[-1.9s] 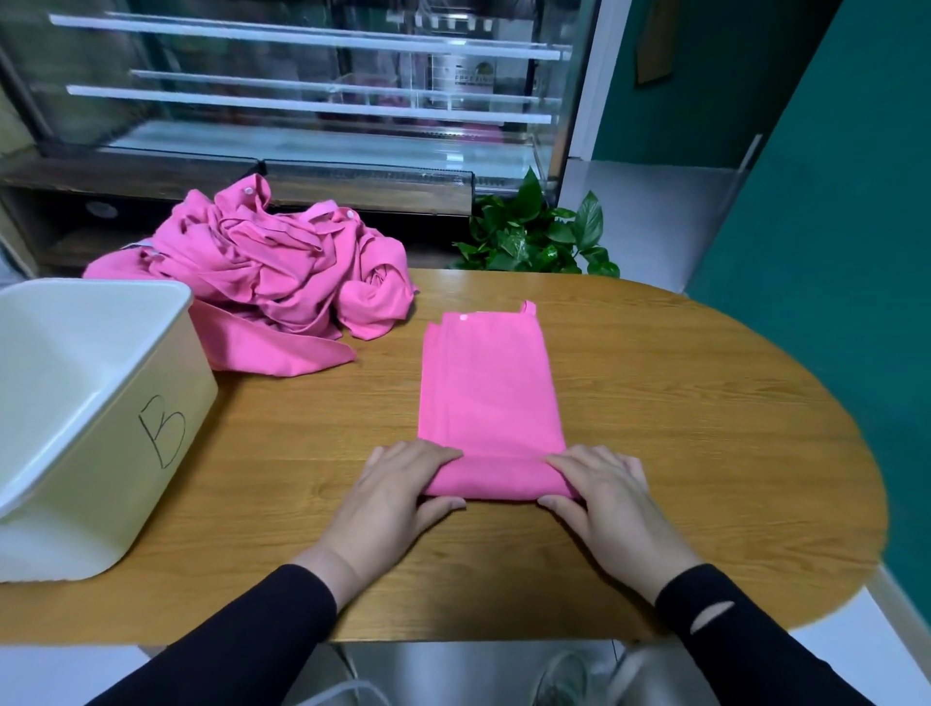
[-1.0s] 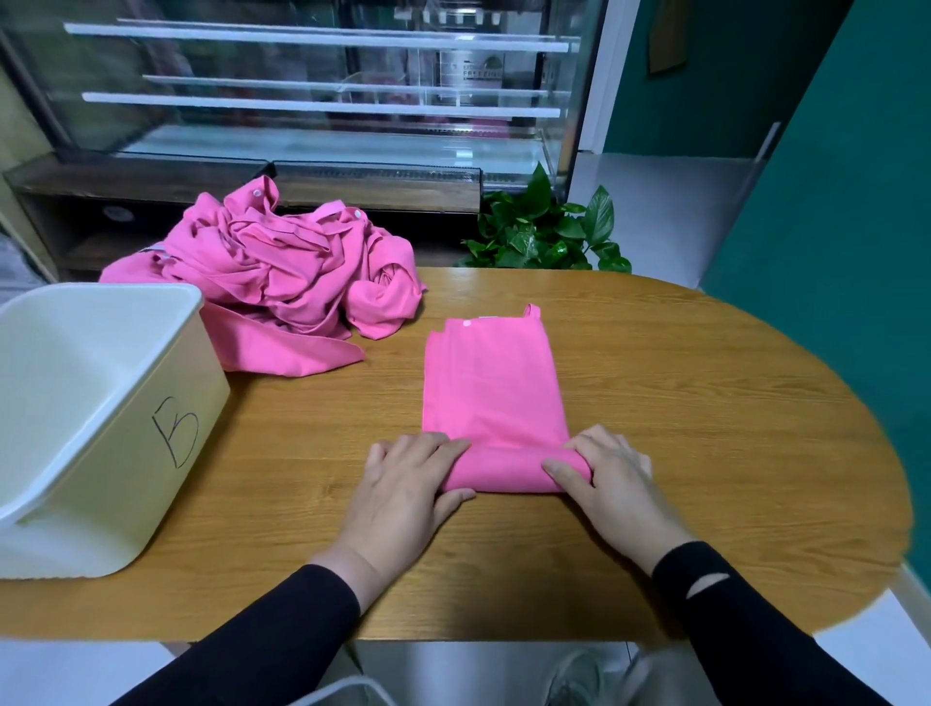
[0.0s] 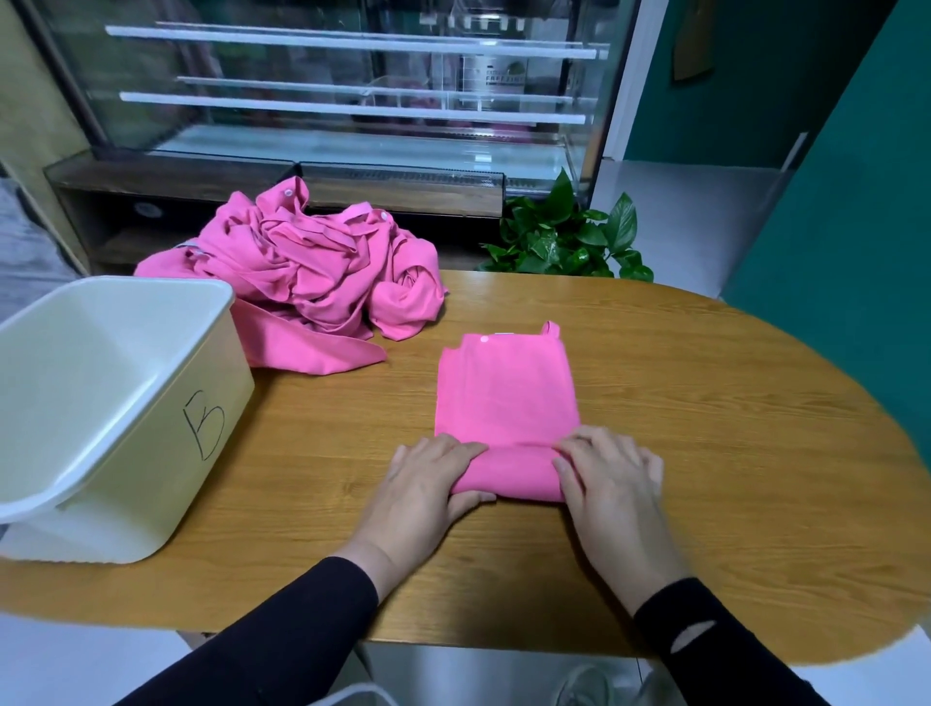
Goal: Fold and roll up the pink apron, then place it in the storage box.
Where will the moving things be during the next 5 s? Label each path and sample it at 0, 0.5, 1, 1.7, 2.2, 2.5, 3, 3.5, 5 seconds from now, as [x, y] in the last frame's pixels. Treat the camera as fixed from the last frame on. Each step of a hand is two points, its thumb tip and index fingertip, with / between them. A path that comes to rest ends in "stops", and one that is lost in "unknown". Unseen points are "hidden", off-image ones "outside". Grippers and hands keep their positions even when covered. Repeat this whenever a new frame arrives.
pink apron: [509, 422] [501, 432] [502, 433] [505, 438] [500, 432] [501, 444] [497, 436] [501, 439] [500, 480]
left hand: [495, 493]/[488, 447] [477, 465]/[468, 455] [504, 506]/[490, 448] [507, 493]/[495, 448] [512, 496]/[500, 444] [514, 490]/[502, 446] [506, 446]/[480, 449] [507, 512]/[497, 433] [485, 463]/[471, 471]
right hand: [561, 455]/[553, 450] [506, 492]/[527, 470] [498, 471]/[536, 480] [529, 454]/[553, 485] [529, 443]/[534, 467] [534, 435]/[549, 469] [523, 437]/[524, 446] [530, 420]/[540, 461] [551, 453]/[547, 472]

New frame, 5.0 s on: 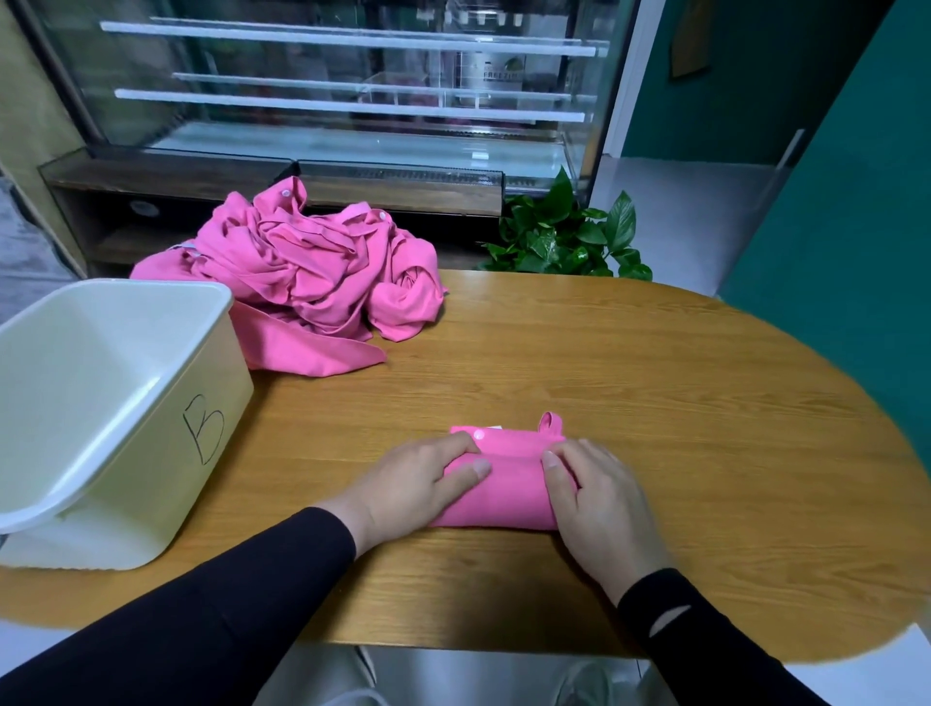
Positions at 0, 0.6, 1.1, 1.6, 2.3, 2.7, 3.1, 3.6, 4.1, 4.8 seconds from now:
pink apron: [502, 482] [505, 468] [508, 449] [528, 434] [548, 475] [562, 480] [578, 482] [563, 485] [547, 489] [545, 498]
left hand: [487, 465]/[473, 473] [501, 511]/[494, 429] [504, 486]/[494, 424] [513, 493]/[491, 415] [504, 404]/[508, 396] [486, 395]/[480, 404] [470, 364]/[458, 394] unknown
right hand: [553, 454]/[548, 474] [557, 438]/[545, 441] [554, 409]/[543, 429] [495, 442]/[551, 410] [543, 445]/[499, 442] [561, 436]/[504, 425] [553, 395]/[533, 396] unknown

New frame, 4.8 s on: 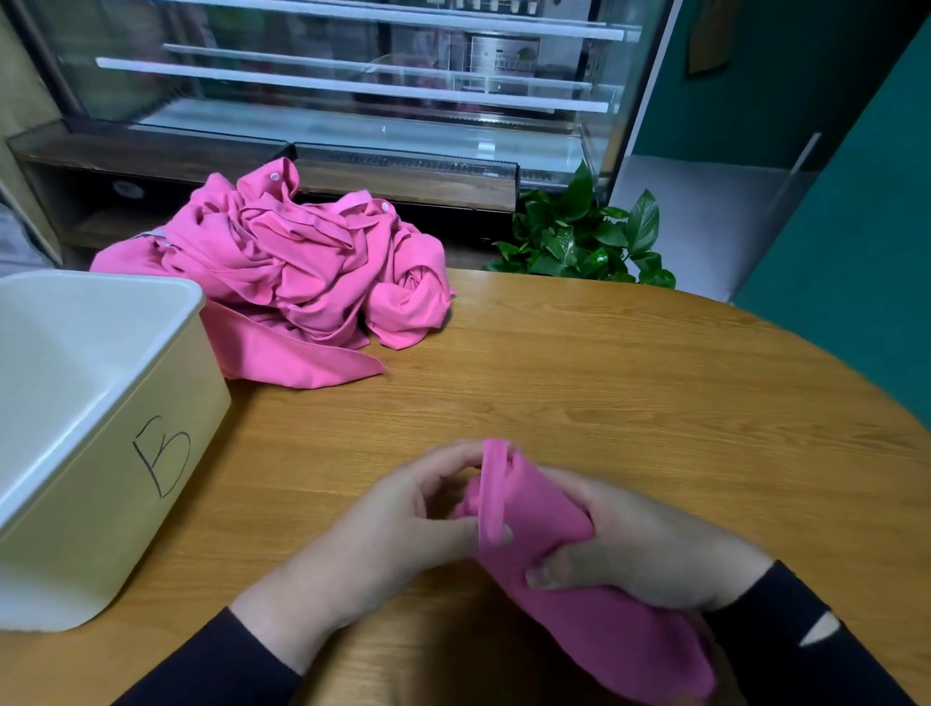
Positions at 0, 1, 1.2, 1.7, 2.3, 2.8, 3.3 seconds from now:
pink apron: [582, 575] [560, 571] [516, 538] [507, 521] [489, 515] [482, 509] [469, 496]
left hand: [511, 544]/[522, 460] [512, 579]/[527, 491] [478, 552]/[485, 468] [481, 553]/[480, 470] [449, 498]/[470, 464] [458, 540]/[457, 462] [429, 540]/[419, 443]
right hand: [520, 575]/[481, 492] [490, 597]/[468, 516] [513, 610]/[497, 470] [508, 574]/[512, 513] [495, 583]/[496, 481] [492, 570]/[493, 456] [506, 563]/[504, 453]

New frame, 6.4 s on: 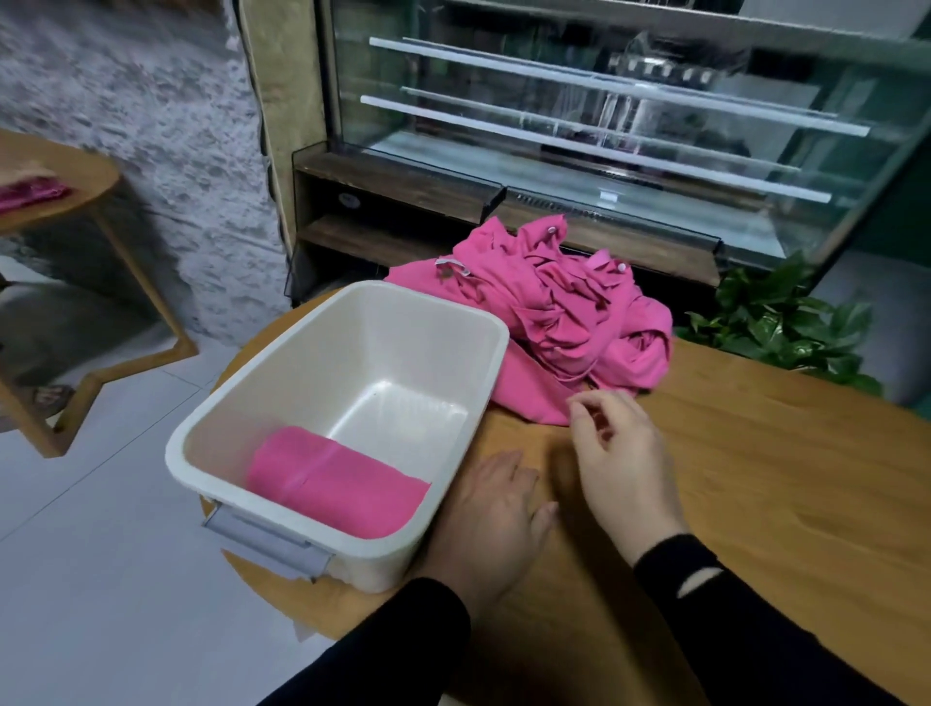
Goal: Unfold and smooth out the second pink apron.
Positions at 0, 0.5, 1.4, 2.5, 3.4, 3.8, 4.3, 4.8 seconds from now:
pink apron: [560, 306] [560, 306] [560, 306] [634, 280] [794, 532] [829, 572] [847, 593] [884, 591]
left hand: [551, 504]/[535, 479] [559, 495]/[538, 453] [568, 512]/[563, 447] [553, 529]/[542, 476] [779, 544]/[733, 552] outside outside outside/[926, 634]
right hand: [575, 407]/[566, 407] [566, 412]/[564, 429] [584, 447]/[606, 394] [768, 252]/[756, 245] outside outside outside outside

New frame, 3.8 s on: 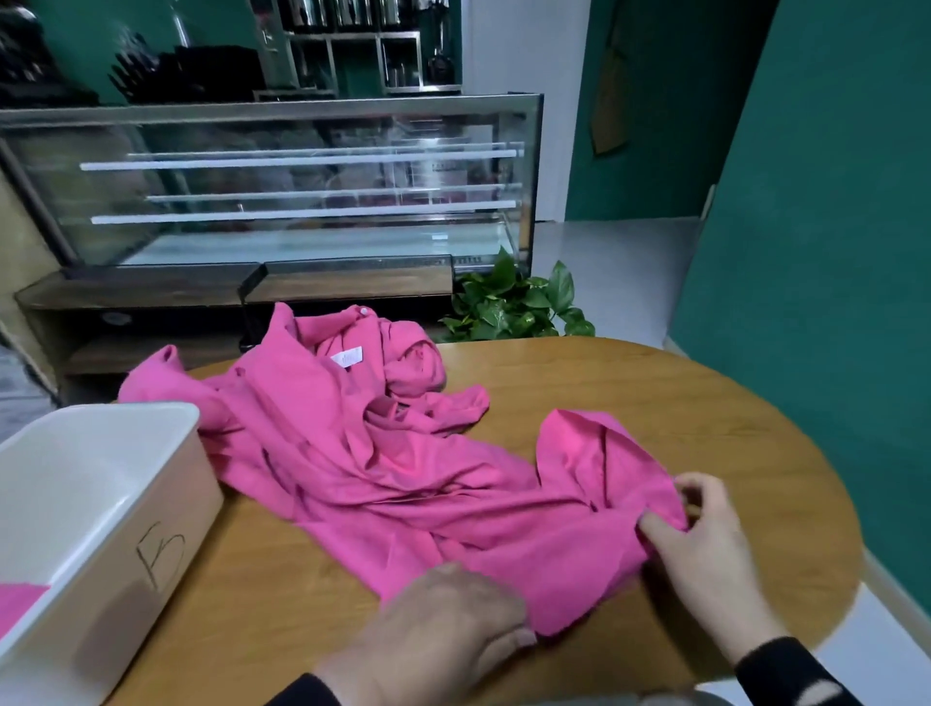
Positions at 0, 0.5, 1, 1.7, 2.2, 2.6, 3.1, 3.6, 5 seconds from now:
pink apron: [444, 488] [442, 497] [432, 487] [440, 505] [459, 505] [482, 477] [469, 492] [480, 466] [442, 467]
left hand: [533, 629]/[501, 630] [489, 628]/[476, 582] [445, 517]/[465, 502] [473, 582]/[465, 592] [477, 588]/[484, 596] [430, 468]/[421, 486] [473, 509]/[478, 507] [451, 518]/[437, 525] [411, 459]/[414, 469]
right hand: [635, 511]/[661, 489] [570, 532]/[569, 539] [574, 460]/[582, 463] [569, 543]/[568, 454] [609, 418]/[620, 453] [681, 357]/[682, 402] [517, 446]/[508, 456] [615, 356]/[610, 372] [511, 357]/[514, 373]

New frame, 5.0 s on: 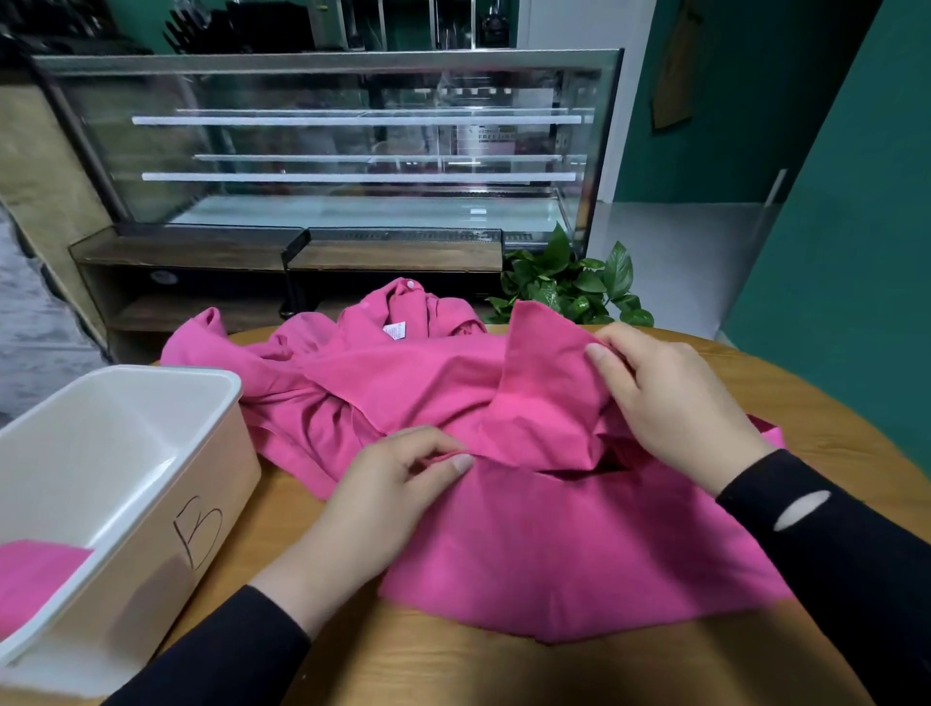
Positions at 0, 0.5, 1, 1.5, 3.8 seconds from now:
pink apron: [502, 466] [530, 454] [535, 445] [567, 444] [599, 290]
left hand: [471, 456]/[474, 468] [516, 383]/[531, 382] [475, 363]/[481, 346] [290, 274]/[299, 286] [194, 86]/[241, 121]
right hand: [592, 347]/[592, 366] [590, 374]/[571, 395] [627, 427]/[605, 392] [725, 370]/[759, 372] outside

